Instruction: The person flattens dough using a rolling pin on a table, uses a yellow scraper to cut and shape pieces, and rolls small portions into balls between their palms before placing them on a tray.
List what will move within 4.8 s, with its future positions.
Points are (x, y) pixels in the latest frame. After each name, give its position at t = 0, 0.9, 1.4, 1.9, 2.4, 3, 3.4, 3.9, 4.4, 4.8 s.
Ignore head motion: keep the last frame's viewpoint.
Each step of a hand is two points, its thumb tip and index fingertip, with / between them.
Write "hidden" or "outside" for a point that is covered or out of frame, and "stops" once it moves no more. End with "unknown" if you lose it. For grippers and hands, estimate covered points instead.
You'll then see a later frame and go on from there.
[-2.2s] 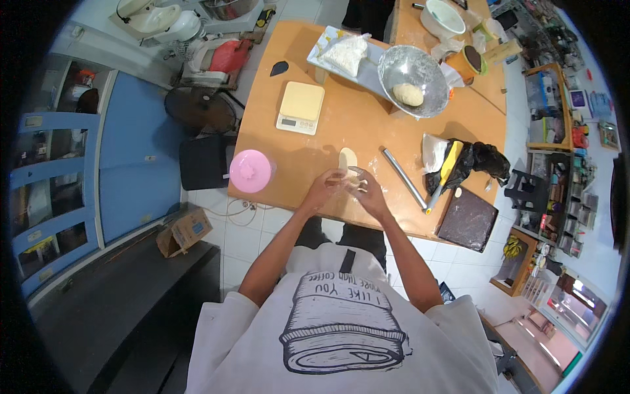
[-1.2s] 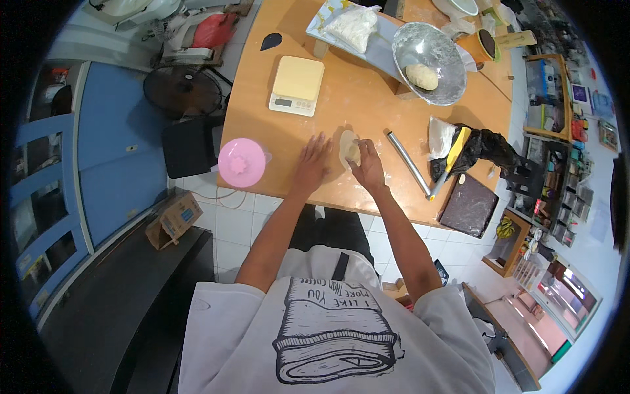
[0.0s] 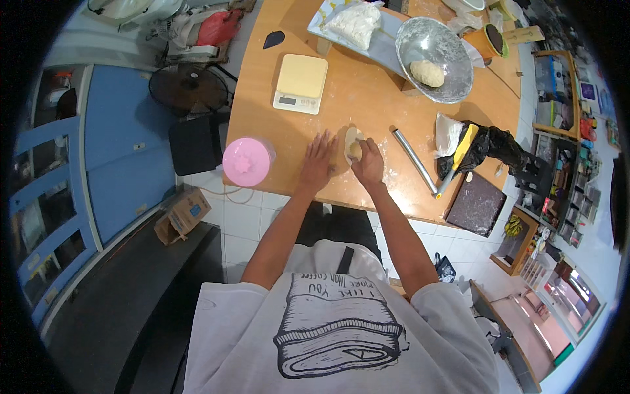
round cookie cutter: (355, 150) (354, 151) (353, 149) (354, 149) (354, 150) (355, 150) (354, 150) (359, 150) (382, 152) (384, 149)
left hand: (334, 167)/(337, 136) (337, 169)/(350, 144) (334, 169)/(348, 144) (347, 136)/(358, 119) (348, 133)/(351, 129) (349, 130)/(356, 122) (349, 132)/(357, 128) (340, 139)/(353, 132) (336, 147)/(348, 136) (340, 163)/(348, 147)
right hand: (353, 157)/(357, 140) (349, 157)/(355, 143) (350, 157)/(355, 143) (352, 159)/(356, 143) (352, 160)/(355, 143) (353, 161)/(356, 144) (352, 161)/(356, 143) (353, 162)/(359, 143) (371, 162)/(382, 142) (357, 171)/(364, 167)

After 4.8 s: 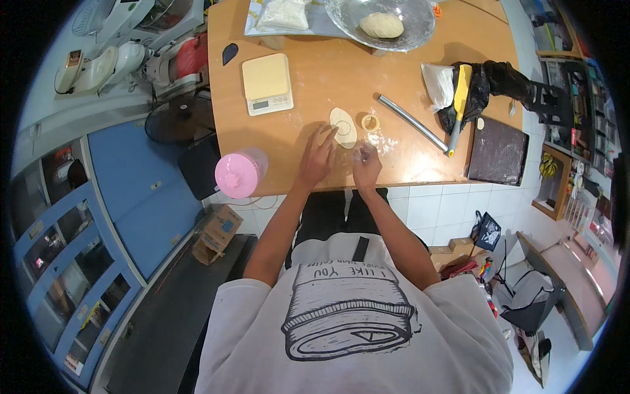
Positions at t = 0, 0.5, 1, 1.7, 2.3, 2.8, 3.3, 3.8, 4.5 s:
flattened dough piece: (341, 119) (341, 120) (341, 121) (331, 114) (321, 106) (321, 109) (320, 107) (313, 108) (314, 108)
left hand: (333, 147)/(336, 129) (328, 157)/(331, 134) (340, 155)/(340, 137) (324, 112)/(323, 109) (324, 134)/(326, 124) (319, 136)/(319, 126) (321, 130)/(323, 121) (305, 125)/(303, 117) (311, 147)/(306, 137)
right hand: (356, 150)/(363, 143) (350, 144)/(358, 137) (351, 142)/(359, 133) (355, 142)/(355, 138) (350, 143)/(352, 134) (344, 141)/(347, 120) (349, 136)/(347, 119) (350, 136)/(343, 118) (355, 129)/(346, 118)

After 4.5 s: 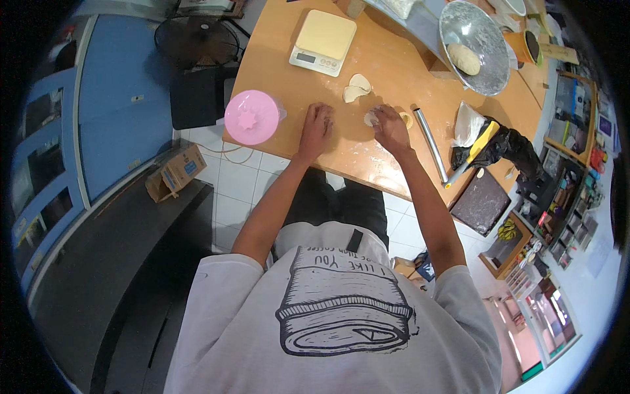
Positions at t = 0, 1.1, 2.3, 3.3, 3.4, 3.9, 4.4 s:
yellow scraper with gray handle: (474, 151) (474, 151) (476, 149) (471, 163) (456, 161) (387, 161) (381, 158)
left hand: (330, 122)/(330, 110) (365, 135)/(370, 113) (360, 136)/(365, 112) (387, 154)/(387, 132) (381, 154)/(380, 131) (350, 138)/(361, 117) (355, 137)/(365, 119)
right hand: (377, 125)/(373, 111) (402, 147)/(408, 135) (447, 162)/(456, 163) (461, 180)/(471, 175) (446, 182)/(449, 175) (385, 184)/(387, 180) (378, 181)/(381, 178)

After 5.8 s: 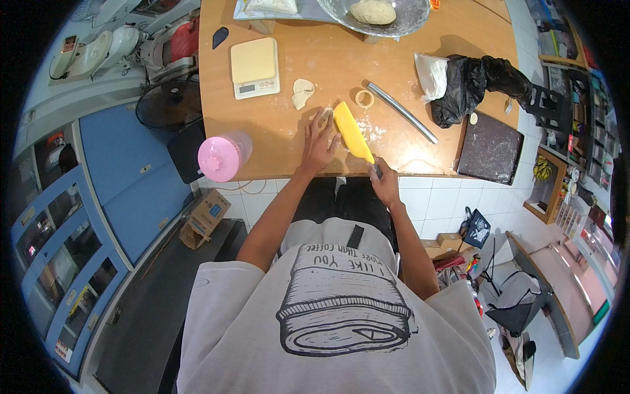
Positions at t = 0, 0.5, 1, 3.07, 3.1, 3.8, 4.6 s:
small fluted dough round: (328, 112) (326, 113) (325, 114) (426, 144) (431, 145) (482, 162) (480, 128)
left hand: (338, 135)/(333, 113) (339, 139)/(328, 115) (321, 116)/(319, 107) (417, 146)/(416, 127) (422, 147)/(421, 129) (471, 156)/(468, 146) (458, 146)/(458, 139)
right hand: (370, 164)/(373, 163) (370, 168)/(372, 162) (375, 173)/(376, 167) (429, 142)/(424, 135) (433, 143)/(428, 137) (476, 158)/(472, 154) (474, 126)/(472, 122)

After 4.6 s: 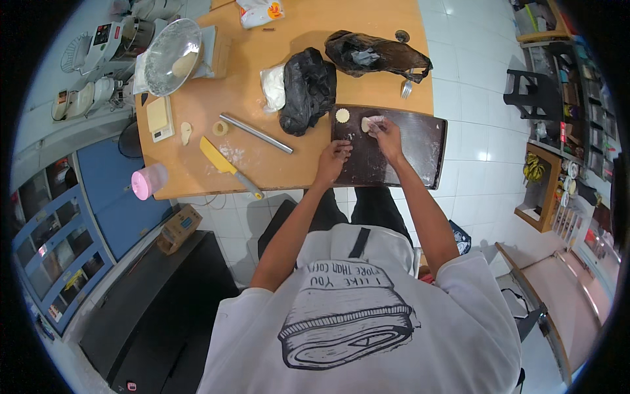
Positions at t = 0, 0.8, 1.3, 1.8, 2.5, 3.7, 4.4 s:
small fluted dough round: (367, 124) (355, 115) stops
left hand: (345, 150)/(349, 142) (351, 147)/(351, 140) (353, 147)/(350, 130) (349, 147)/(348, 131) (295, 169)/(294, 158) (199, 166)/(196, 158) (204, 136)/(201, 128)
right hand: (369, 123)/(368, 119) (365, 124)/(367, 113) (357, 128)/(362, 112) (359, 127)/(362, 109) (347, 155)/(345, 146) (242, 159)/(244, 152) (244, 166)/(248, 155)

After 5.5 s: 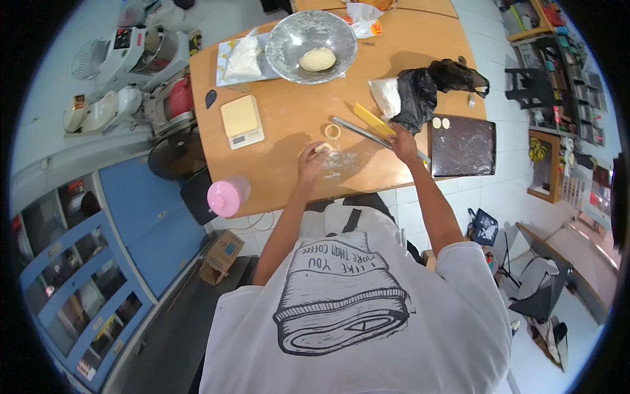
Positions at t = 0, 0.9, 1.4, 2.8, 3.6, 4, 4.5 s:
flattened dough piece: (322, 148) (349, 156) (339, 169) (317, 156) (294, 158) (276, 92) hidden
left hand: (326, 150)/(324, 142) (345, 156)/(343, 150) (330, 165)/(329, 164) (308, 150)/(316, 145) (291, 135)/(301, 141) (292, 84)/(294, 79) (315, 64)/(321, 53)
right hand: (390, 136)/(390, 125) (350, 161)/(343, 150) (341, 168)/(334, 160) (324, 151)/(322, 145) (306, 168)/(302, 149) (337, 77)/(341, 66) (332, 63)/(332, 55)

